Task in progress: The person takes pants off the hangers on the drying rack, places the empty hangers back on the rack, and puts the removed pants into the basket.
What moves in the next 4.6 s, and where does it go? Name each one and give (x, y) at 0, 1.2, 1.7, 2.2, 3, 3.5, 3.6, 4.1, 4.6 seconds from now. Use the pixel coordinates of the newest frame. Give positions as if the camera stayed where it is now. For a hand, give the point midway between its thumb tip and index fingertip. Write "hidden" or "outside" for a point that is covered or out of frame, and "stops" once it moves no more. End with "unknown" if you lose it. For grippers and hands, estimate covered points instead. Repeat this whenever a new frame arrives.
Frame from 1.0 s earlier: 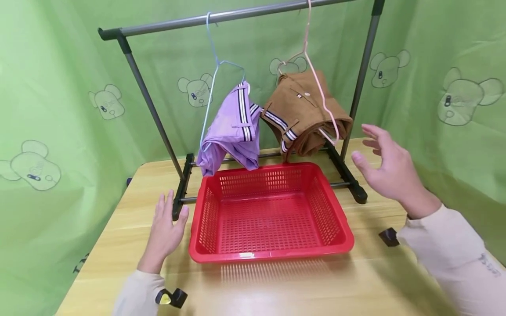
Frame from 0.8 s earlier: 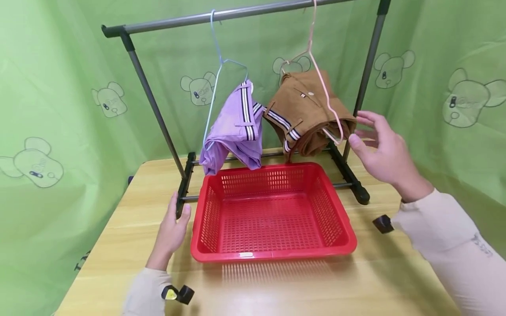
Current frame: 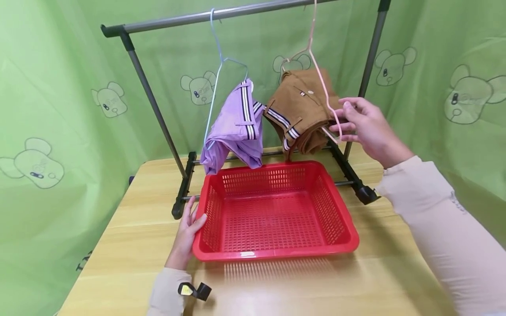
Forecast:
pink wire hanger: (315, 61) (313, 60) (315, 60) (315, 59) (316, 58) (317, 57) (317, 57) (318, 54) (319, 51)
right hand: (350, 104) (329, 102) (332, 99) (334, 98) (334, 96) (335, 95) (334, 95) (335, 93) (337, 92)

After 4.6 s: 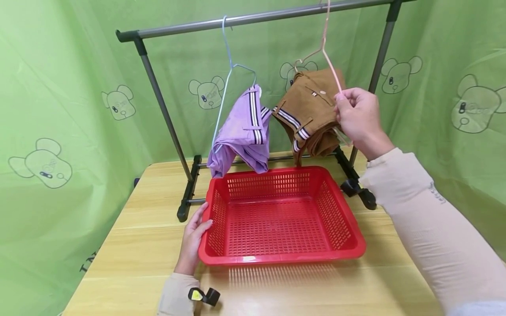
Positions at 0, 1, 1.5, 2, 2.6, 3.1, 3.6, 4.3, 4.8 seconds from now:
pink wire hanger: (328, 59) (335, 57) (337, 55) (338, 52) (343, 50) (346, 51) (341, 56) (344, 63) (344, 72)
brown folded pants: (309, 112) (313, 112) (313, 109) (314, 108) (318, 107) (322, 109) (318, 116) (320, 121) (319, 129)
right hand: (346, 99) (351, 99) (353, 97) (355, 96) (360, 95) (365, 98) (362, 104) (366, 112) (367, 122)

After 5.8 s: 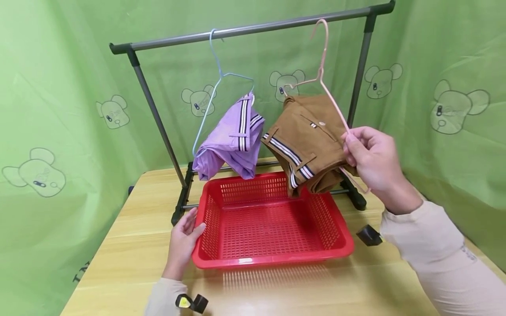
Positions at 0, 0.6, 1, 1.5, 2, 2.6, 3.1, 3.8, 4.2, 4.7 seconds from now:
pink wire hanger: (327, 91) (326, 94) (322, 99) (316, 106) (313, 111) (310, 114) (310, 114) stops
brown folded pants: (308, 143) (306, 147) (303, 151) (297, 157) (296, 161) (295, 162) (296, 162) (300, 163) stops
left hand: (214, 214) (209, 200) (221, 191) (256, 189) (276, 180) (280, 172) (291, 164) (302, 167) (305, 168) (308, 166)
right hand: (353, 139) (354, 144) (352, 148) (347, 155) (345, 158) stops

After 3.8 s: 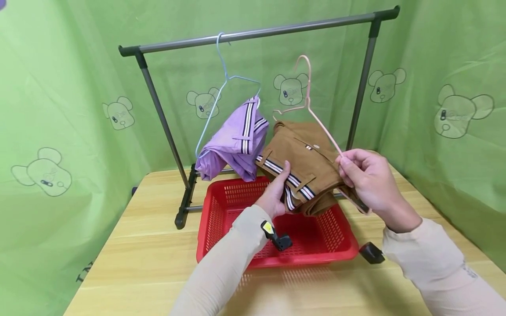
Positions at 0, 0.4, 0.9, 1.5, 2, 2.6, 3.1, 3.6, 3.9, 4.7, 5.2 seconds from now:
pink wire hanger: (316, 118) (317, 119) (318, 120) (321, 119) (326, 119) (330, 121) (331, 122) (336, 123) (333, 123) (333, 128) (334, 130)
left hand: (306, 169) (309, 171) (312, 169) (313, 166) (311, 163) (309, 162) (309, 162) (308, 162) (309, 162) (307, 159) (305, 159)
right hand: (348, 162) (349, 163) (351, 163) (353, 163) (355, 163) (356, 164) (350, 175) (362, 174) (363, 173) (364, 176) (366, 176)

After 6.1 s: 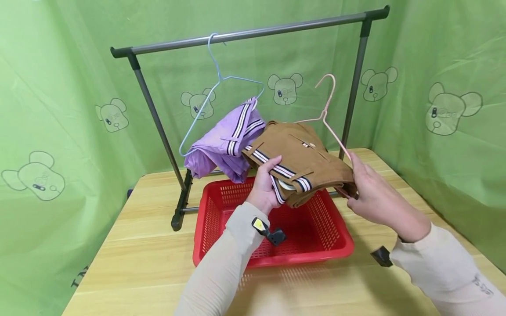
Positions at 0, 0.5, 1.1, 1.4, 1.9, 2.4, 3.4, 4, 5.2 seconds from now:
pink wire hanger: (329, 129) (328, 131) (331, 131) (332, 131) (335, 131) (340, 136) (340, 122) (340, 120) (340, 112)
brown folded pants: (297, 162) (297, 163) (296, 163) (297, 163) (296, 161) (295, 160) (296, 164) (295, 168) (295, 183)
left hand: (298, 158) (298, 158) (297, 157) (297, 158) (294, 155) (289, 152) (290, 157) (290, 160) (288, 170)
right hand: (361, 175) (361, 176) (360, 175) (361, 175) (365, 175) (377, 170) (377, 158) (378, 155) (381, 147)

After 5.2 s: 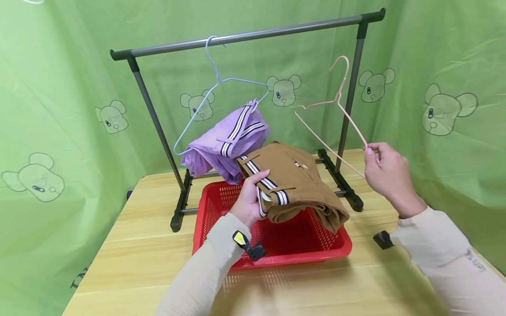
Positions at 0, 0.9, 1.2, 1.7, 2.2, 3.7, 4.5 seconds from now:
pink wire hanger: (336, 113) (336, 109) (334, 109) (333, 111) (333, 113) (327, 115) (326, 117)
brown folded pants: (292, 184) (289, 193) (288, 195) (291, 199) (290, 201) (280, 208) (278, 211)
left hand: (285, 171) (283, 178) (283, 179) (284, 182) (283, 186) (279, 206) (270, 213)

